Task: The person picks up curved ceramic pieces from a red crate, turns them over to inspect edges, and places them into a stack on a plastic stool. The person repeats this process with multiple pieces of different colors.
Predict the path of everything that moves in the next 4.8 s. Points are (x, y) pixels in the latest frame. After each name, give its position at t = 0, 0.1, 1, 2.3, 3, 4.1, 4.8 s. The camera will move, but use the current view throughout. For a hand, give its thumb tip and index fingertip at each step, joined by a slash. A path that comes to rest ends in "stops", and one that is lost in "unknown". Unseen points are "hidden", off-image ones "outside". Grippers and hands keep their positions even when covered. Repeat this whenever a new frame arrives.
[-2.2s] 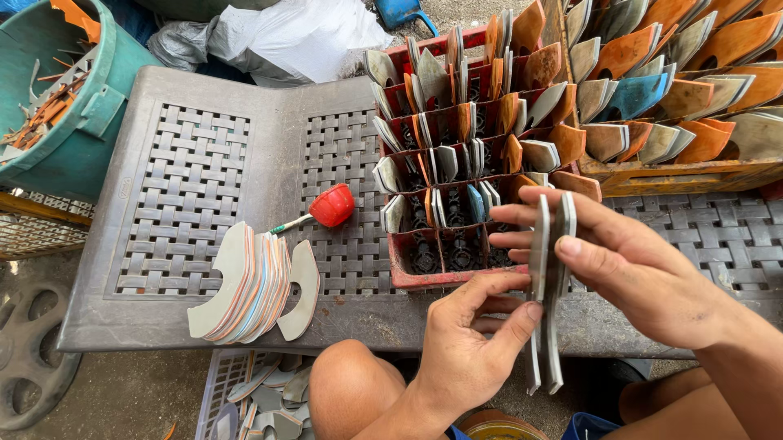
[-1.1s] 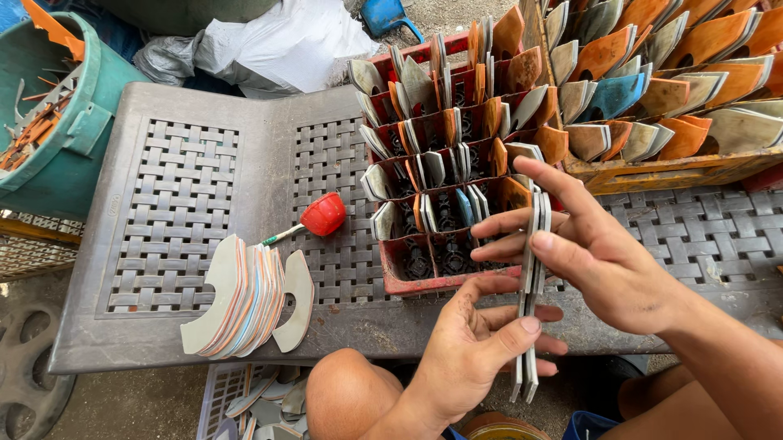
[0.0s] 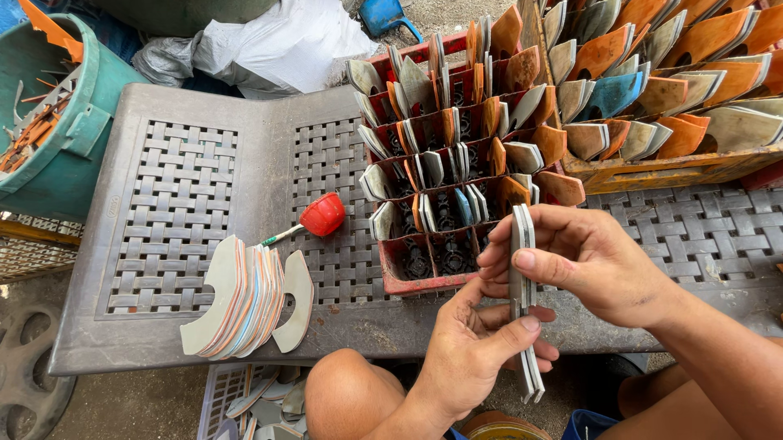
stack of gray curved pieces: (524, 297) (520, 297) (521, 295) (575, 320) (553, 313) (563, 332) (517, 275)
left hand: (533, 320)/(528, 274) (527, 318)/(522, 277) (530, 336)/(551, 308) (582, 368)/(589, 369) (577, 370)/(566, 384) (536, 320)/(566, 359) (455, 286)/(471, 282)
right hand: (523, 259)/(499, 242) (515, 259)/(494, 243) (511, 298)/(503, 191) (596, 179)/(555, 264) (640, 169)/(574, 267) (643, 196)/(583, 280) (547, 307)/(520, 234)

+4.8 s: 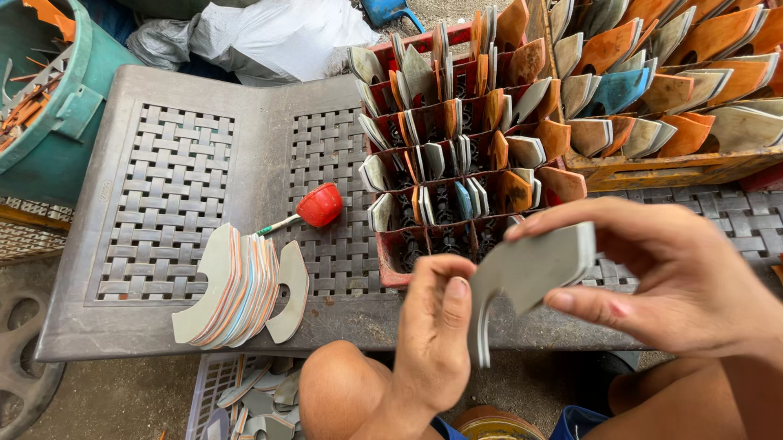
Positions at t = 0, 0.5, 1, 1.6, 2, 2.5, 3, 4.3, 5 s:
stack of gray curved pieces: (524, 271) (527, 244) (524, 241) (523, 241) (528, 241) (528, 241) (528, 241) (528, 241) hidden
orange curved piece: (563, 185) (563, 185) (563, 185) (563, 185) (563, 185) (568, 189) (629, 209) (498, 288) (494, 244)
gray curved piece: hidden hidden hidden hidden (539, 193) hidden hidden (556, 188) (528, 310)
left hand: (461, 281)/(476, 277) (468, 290)/(463, 294) (470, 297)/(466, 304) (422, 288)/(407, 288) (435, 310)/(418, 311) (461, 320)/(439, 317) (482, 306)/(455, 266) (494, 314)/(478, 275) (470, 302)/(479, 286)
right hand: (556, 304)/(531, 229) (546, 279)/(536, 241) (534, 269)/(526, 229) (527, 276)/(527, 220) (609, 198)/(605, 161) (592, 201)/(562, 174) (653, 259)/(677, 168) (576, 213)/(562, 171) (603, 279)/(555, 236)

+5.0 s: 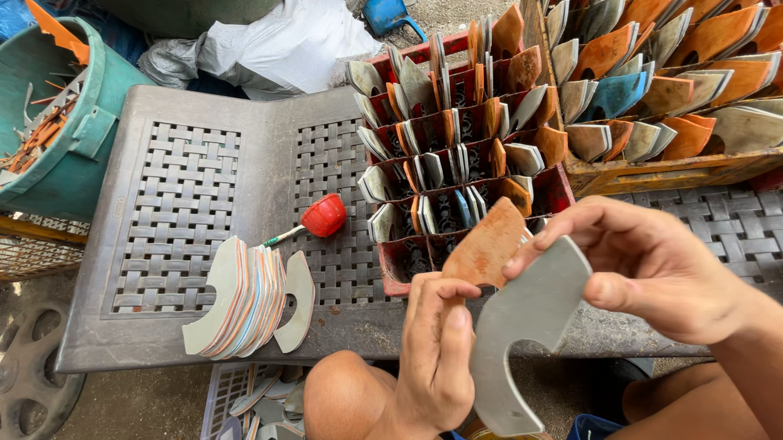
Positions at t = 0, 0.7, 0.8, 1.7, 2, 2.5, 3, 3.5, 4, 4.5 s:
orange curved piece: (485, 251) (521, 274) (520, 286) (525, 319) (531, 306) (524, 301) (519, 301) (525, 314) stops
gray curved piece: (520, 315) (494, 298) (499, 298) (518, 319) (524, 306) (515, 301) (512, 301) (518, 314) stops
left hand: (463, 308)/(472, 292) (495, 322)/(489, 276) (503, 319)/(508, 275) (529, 343)/(542, 305) (536, 347)/(550, 317) (533, 337)/(533, 298) (528, 333)/(544, 310) (537, 344)/(554, 326) (531, 335)/(539, 311) (528, 334)/(541, 317)
right hand: (589, 283)/(543, 241) (530, 285)/(502, 232) (525, 285)/(492, 240) (519, 330)/(487, 214) (528, 316)/(503, 200) (529, 250)/(497, 211) (514, 308)/(500, 194) (516, 318)/(502, 203) (520, 268)/(497, 244) (513, 309)/(494, 203)

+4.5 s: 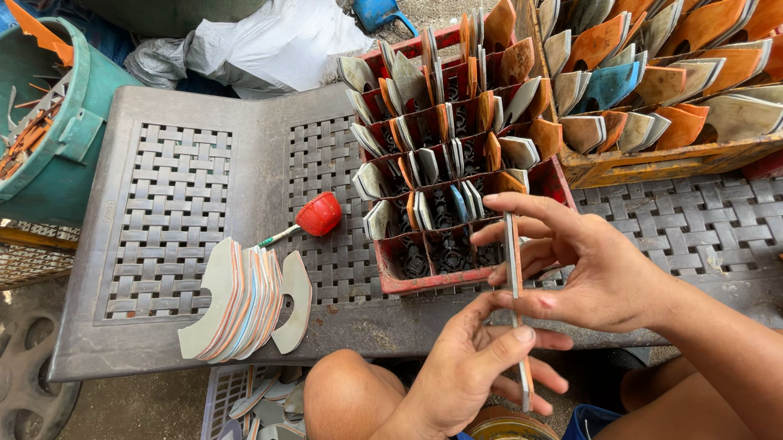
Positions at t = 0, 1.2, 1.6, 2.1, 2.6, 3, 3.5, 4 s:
orange curved piece: (519, 306) (526, 290) (522, 298) (528, 308) (569, 322) (576, 328) (586, 334) (424, 282)
gray curved piece: (514, 306) (521, 290) (517, 298) (520, 308) (560, 322) (566, 328) (566, 332) (412, 290)
left hand: (523, 330)/(535, 312) (531, 338)/(546, 316) (531, 344)/(543, 314) (527, 332)/(544, 318) (557, 357)/(577, 350) (570, 366)/(568, 365) (573, 382)/(573, 368) (449, 302)/(461, 266)
right hand: (507, 306)/(485, 200) (524, 253)/(498, 221) (520, 264)/(492, 230) (520, 280)/(489, 248) (572, 184)/(551, 246) (590, 179)/(558, 250) (597, 257)/(536, 254) (534, 213)/(518, 161)

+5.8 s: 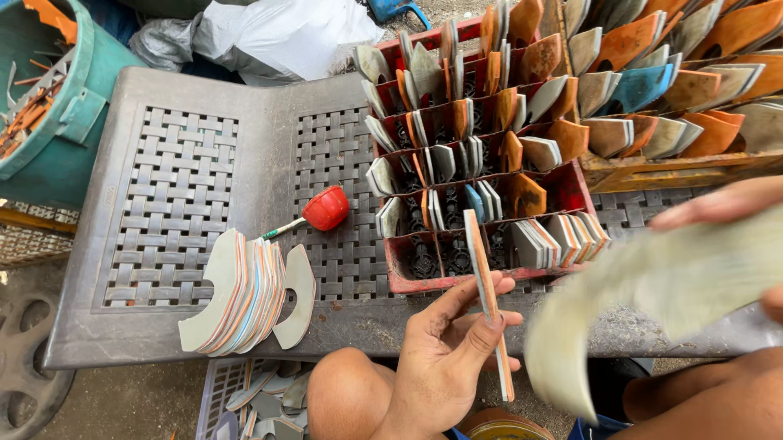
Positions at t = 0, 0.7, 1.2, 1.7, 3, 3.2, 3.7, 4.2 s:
orange curved piece: (488, 293) (541, 317) (541, 319) (538, 320) (533, 321) (537, 321) (536, 325) (531, 329)
gray curved piece: (481, 293) (533, 317) (533, 318) (531, 320) (526, 321) (530, 321) (529, 325) (526, 329)
pale gray-green curved piece: hidden (554, 318) (550, 320) (546, 321) (542, 322) (547, 322) (545, 326) (540, 330)
left hand: (497, 315)/(502, 276) (536, 332)/(540, 305) (541, 334)/(545, 307) (540, 333)/(545, 308) (539, 336)/(543, 316) (538, 336)/(538, 309) (536, 335)/(539, 320) (533, 338)/(535, 328)

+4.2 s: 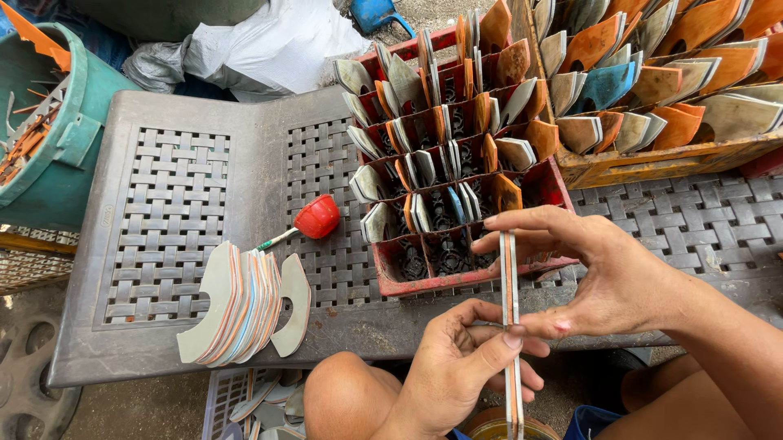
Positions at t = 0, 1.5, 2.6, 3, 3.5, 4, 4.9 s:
orange curved piece: (510, 324) (513, 308) (563, 317) (574, 330) (511, 325) (529, 334) (558, 349)
gray curved piece: (505, 324) (507, 308) (550, 317) (566, 329) (544, 305) (538, 310) (549, 342)
pale gray-green curved piece: (516, 324) (518, 308) (569, 317) (582, 330) hidden hidden (564, 345)
left hand: (513, 332)/(517, 323) (535, 342)/(539, 320) (553, 355)/(563, 344) (569, 373)/(579, 376) (518, 344)/(541, 334) (483, 347)/(541, 377) (523, 334)/(557, 368)
right hand: (523, 328)/(489, 216) (507, 302)/(475, 208) (575, 185)/(534, 233) (573, 183)/(564, 263) (616, 155)/(567, 240) (610, 171)/(560, 258) (616, 193)/(548, 260)

